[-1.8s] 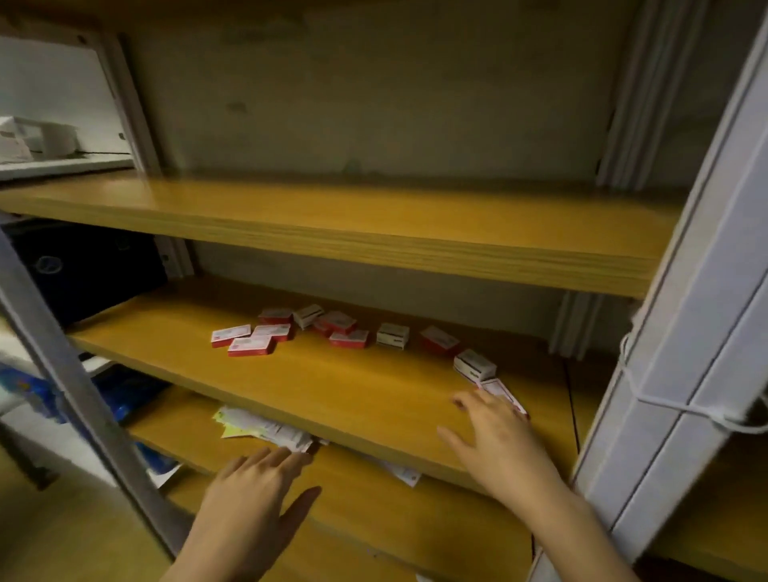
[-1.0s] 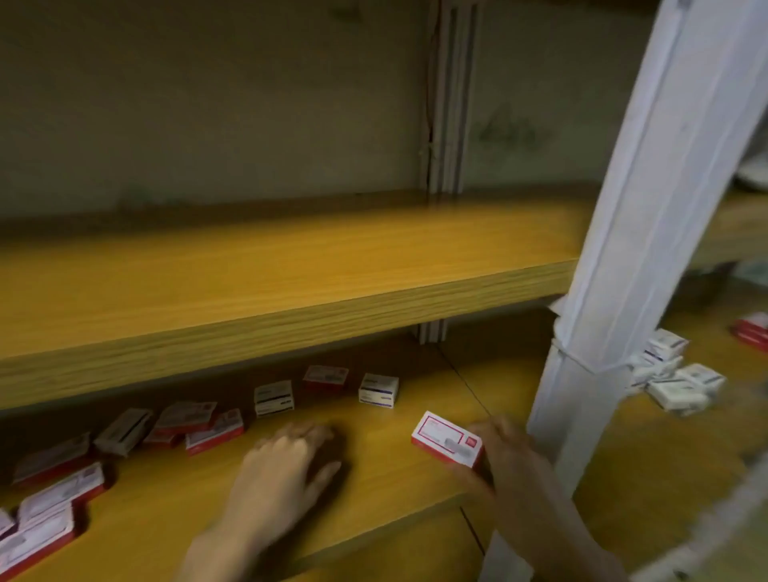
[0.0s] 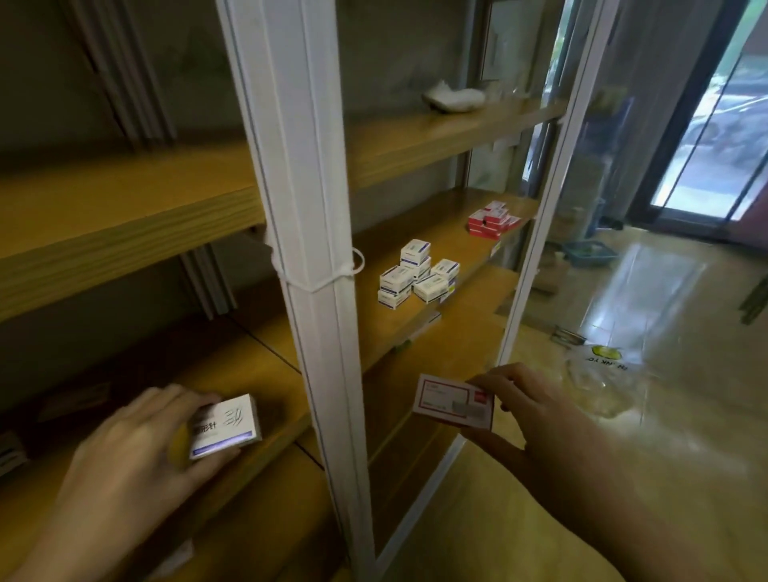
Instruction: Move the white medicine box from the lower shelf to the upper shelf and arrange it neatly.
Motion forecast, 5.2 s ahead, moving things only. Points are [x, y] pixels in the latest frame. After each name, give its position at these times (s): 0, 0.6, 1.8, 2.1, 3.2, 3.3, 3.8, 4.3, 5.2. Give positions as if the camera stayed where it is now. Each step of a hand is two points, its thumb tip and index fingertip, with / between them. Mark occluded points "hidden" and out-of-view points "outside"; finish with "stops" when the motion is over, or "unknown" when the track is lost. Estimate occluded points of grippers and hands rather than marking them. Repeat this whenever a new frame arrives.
red and white staple box: [454, 402] [599, 334] [528, 228] [530, 220] [511, 214] stops
white box with blue stripe: [224, 426] [457, 371] [442, 260] stops
left hand: [241, 464]/[222, 413] [492, 411]/[471, 360] [465, 256]/[445, 239] [470, 249]/[448, 230] [517, 242]/[503, 233] [521, 244]/[507, 236] [600, 334]/[594, 337] [740, 548]/outside outside
right hand: [463, 442]/[460, 390] [622, 359]/[606, 322] [540, 228]/[527, 210] [543, 221]/[531, 202] [526, 206]/[509, 188] [530, 198]/[513, 182] [567, 240]/[553, 234] [617, 386]/[593, 391] outside

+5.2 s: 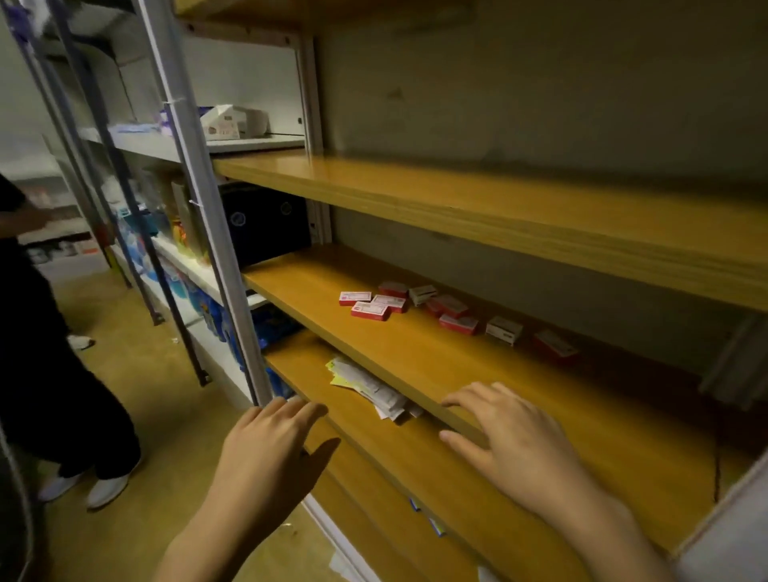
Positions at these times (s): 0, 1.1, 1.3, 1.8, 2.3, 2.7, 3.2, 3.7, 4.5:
red and white staple box: [458, 323] [454, 324] [452, 329] [465, 352] [497, 404] outside hidden hidden hidden
red and white staple box: [448, 305] [448, 305] [448, 305] [454, 308] [463, 329] [550, 476] outside hidden hidden
left hand: [350, 433]/[343, 393] [391, 314]/[401, 301] [409, 299]/[419, 285] [448, 311]/[460, 294] [447, 339]/[464, 315] [519, 489]/[558, 456] unknown
right hand: [431, 427]/[426, 389] [453, 325]/[470, 311] [447, 331]/[466, 322] [463, 352]/[488, 342] [488, 408]/[532, 394] outside unknown

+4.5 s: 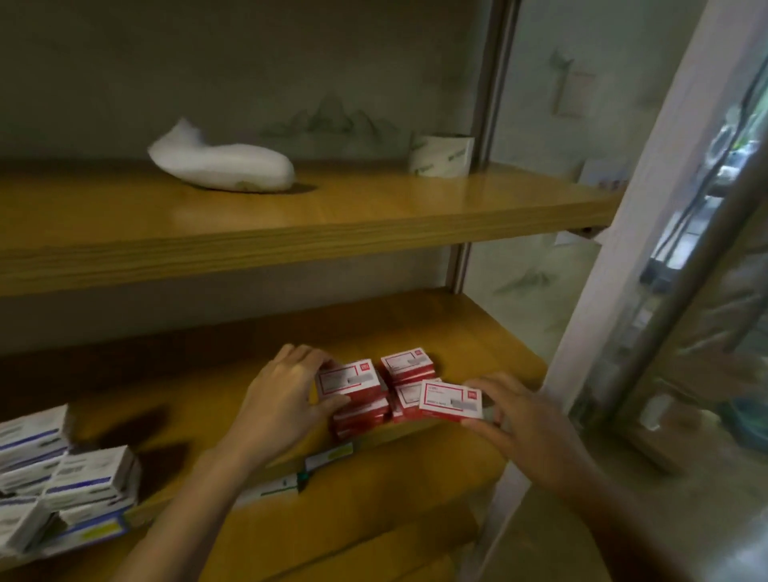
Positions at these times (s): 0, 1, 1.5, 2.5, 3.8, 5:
red and white staple box: [450, 401] [420, 385] stops
left hand: [353, 386]/[341, 351] [282, 445]/[265, 413] outside unknown
right hand: [457, 415]/[457, 371] [403, 387]/[388, 333] outside unknown

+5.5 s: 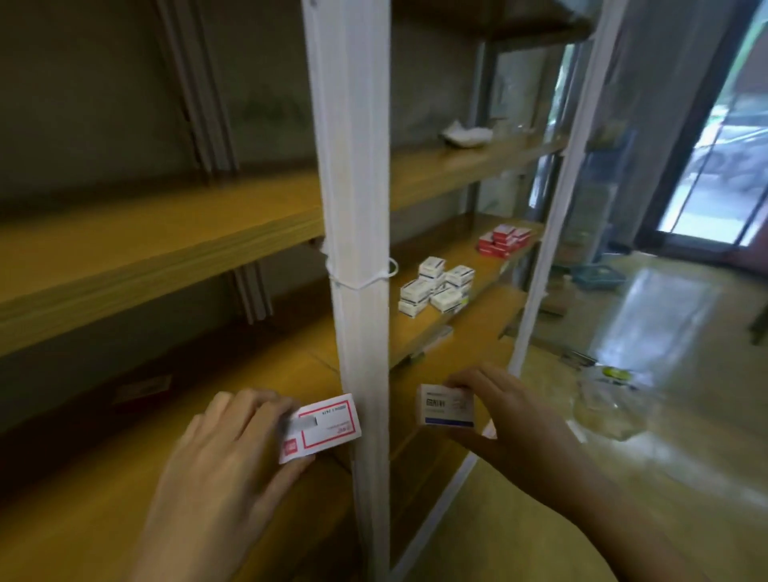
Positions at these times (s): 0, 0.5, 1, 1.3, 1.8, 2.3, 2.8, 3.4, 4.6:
red and white staple box: [319, 428] [551, 334] [523, 265] [497, 236] [506, 215] [550, 194] hidden hidden hidden
white box with blue stripe: [446, 407] [623, 343] [559, 287] [497, 268] [471, 271] stops
left hand: [310, 463]/[293, 415] [521, 390]/[503, 342] [503, 309]/[488, 280] [481, 278]/[468, 255] [488, 253]/[475, 237] [538, 216]/[524, 209] [529, 219]/[514, 212] [542, 260]/[532, 250] outside
right hand: [440, 424]/[434, 373] [637, 357]/[623, 326] [565, 287]/[557, 264] [505, 266]/[496, 251] [485, 261]/[470, 243] [558, 217]/[545, 211] [563, 209]/[551, 205] [552, 212]/[537, 204] [512, 471]/[473, 476]

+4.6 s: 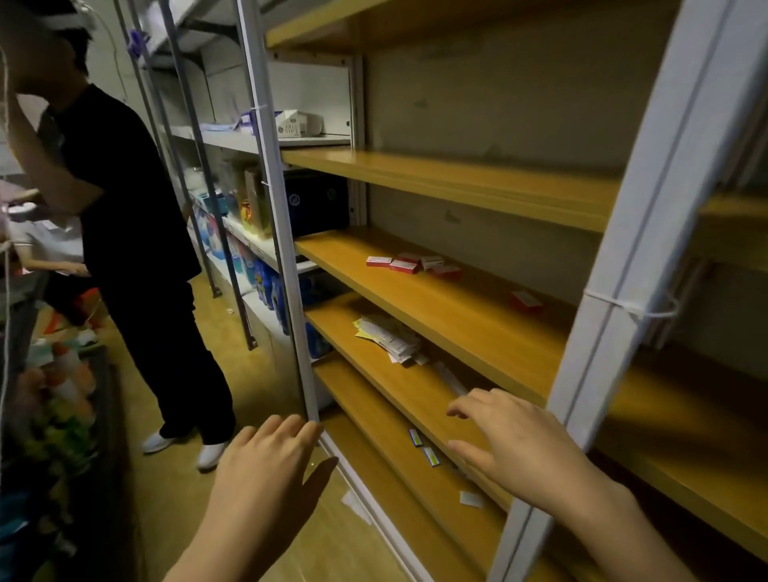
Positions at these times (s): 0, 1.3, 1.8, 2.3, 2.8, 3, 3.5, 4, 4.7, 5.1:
red and white staple box: [404, 265] [395, 250] [396, 251] [391, 241] [413, 254] [428, 267] [504, 391] outside hidden hidden
red and white staple box: [446, 271] [446, 271] [446, 271] [445, 276] [450, 291] [459, 306] [580, 523] outside hidden hidden
left hand: [355, 449]/[343, 403] [395, 258]/[406, 248] [393, 263]/[401, 252] [381, 260]/[386, 245] [408, 259]/[415, 252] [420, 275]/[431, 262] [467, 410]/[506, 383] outside unknown
right hand: [436, 432]/[430, 396] [430, 269]/[436, 261] [445, 265]/[454, 257] [438, 269]/[453, 265] [435, 284]/[457, 271] [437, 299]/[465, 289] [526, 500]/[607, 524] unknown

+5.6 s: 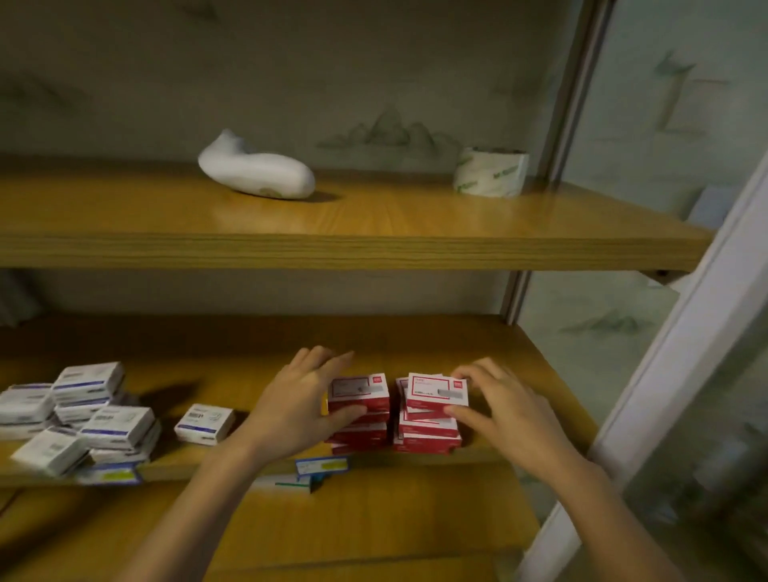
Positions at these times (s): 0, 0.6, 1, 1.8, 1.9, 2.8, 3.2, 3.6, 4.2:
left hand: [369, 400]/[359, 342] [212, 442]/[202, 400] outside unknown
right hand: [439, 405]/[445, 367] [334, 376]/[320, 331] outside outside outside outside outside outside outside

